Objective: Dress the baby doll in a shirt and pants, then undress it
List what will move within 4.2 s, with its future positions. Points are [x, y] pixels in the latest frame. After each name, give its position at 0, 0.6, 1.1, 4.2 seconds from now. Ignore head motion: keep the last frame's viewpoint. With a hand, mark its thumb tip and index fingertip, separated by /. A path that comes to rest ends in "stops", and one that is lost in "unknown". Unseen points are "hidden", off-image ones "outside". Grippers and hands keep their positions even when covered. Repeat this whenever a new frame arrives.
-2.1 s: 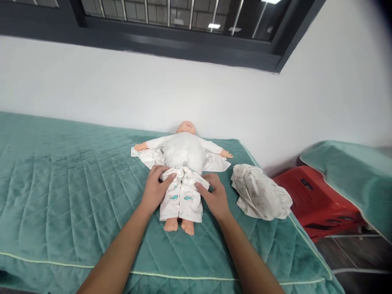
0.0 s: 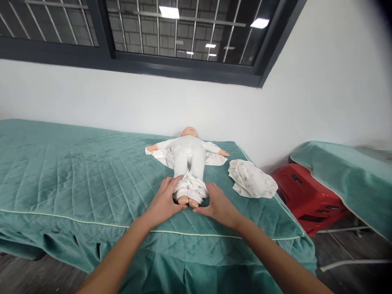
baby doll: [189, 152] [189, 152] [189, 152] [108, 131]
white baby pants with teal print: [190, 189] [189, 211] [201, 195] [154, 174]
left hand: [184, 203]/[183, 175] [179, 199]/[185, 187] [133, 110]/[140, 107] [101, 137]/[103, 144]
right hand: [194, 207]/[198, 190] [211, 203]/[207, 199] [249, 159]/[254, 165] unknown

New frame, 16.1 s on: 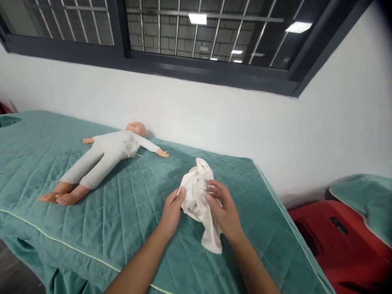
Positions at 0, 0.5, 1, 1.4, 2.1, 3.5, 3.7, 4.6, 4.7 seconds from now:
cream baby shirt with faint floral print: [199, 200] [202, 205] [204, 202] [203, 203] hidden [213, 254] [198, 215] [189, 226] [186, 225]
cream baby pants with faint floral print: [202, 181] [201, 192] [198, 179] [256, 202] [272, 233] [283, 241] stops
left hand: [186, 187]/[191, 183] [171, 180]/[178, 175] [169, 179]/[183, 175] [162, 180]/[172, 174] unknown
right hand: [208, 194]/[209, 181] [237, 186]/[238, 185] [193, 192]/[196, 183] [271, 198]/[273, 198] [280, 244]/[284, 220] [226, 196]/[224, 193] [267, 186]/[249, 181] [213, 200]/[207, 190] [202, 203]/[200, 194]

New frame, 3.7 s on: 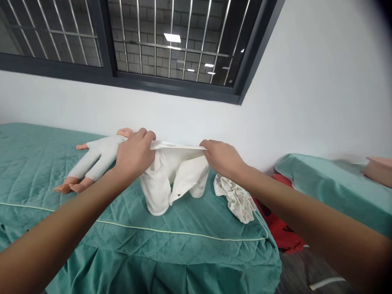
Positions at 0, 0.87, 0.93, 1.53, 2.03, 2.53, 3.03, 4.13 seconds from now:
cream baby shirt with faint floral print: [176, 170] [175, 193] [174, 194] [175, 182] [176, 175] [177, 177] [170, 174] [180, 168]
left hand: [149, 147]/[154, 141] [162, 172]/[162, 171] [165, 176]/[165, 176] [168, 163]/[165, 156] [170, 158]/[165, 153] [170, 159]/[164, 156] [149, 164]/[147, 162] [157, 173]/[163, 173]
right hand: [208, 149]/[202, 151] [190, 174]/[186, 170] [183, 178]/[182, 174] [180, 165]/[186, 157] [181, 161]/[187, 156] [181, 163]/[186, 159] [180, 163]/[179, 161] [160, 152]/[161, 153]

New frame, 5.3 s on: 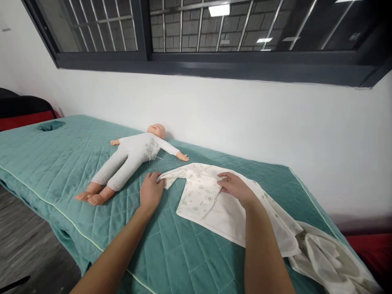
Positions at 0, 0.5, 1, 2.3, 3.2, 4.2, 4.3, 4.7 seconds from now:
cream baby shirt with faint floral print: [224, 206] [225, 206] [224, 207] [225, 207] [222, 206] [215, 204] stops
left hand: [162, 178]/[162, 175] [153, 168]/[158, 162] [160, 166]/[160, 162] [203, 220]/[202, 217] [188, 199]/[189, 203] [164, 191]/[159, 184] [171, 193]/[171, 187] [181, 197]/[182, 198]
right hand: [218, 181]/[217, 176] [214, 177]/[216, 178] [211, 182]/[210, 175] [210, 178]/[206, 172] [216, 176]/[215, 174] [202, 174]/[199, 173] [201, 176]/[197, 174] [198, 174]/[197, 168]

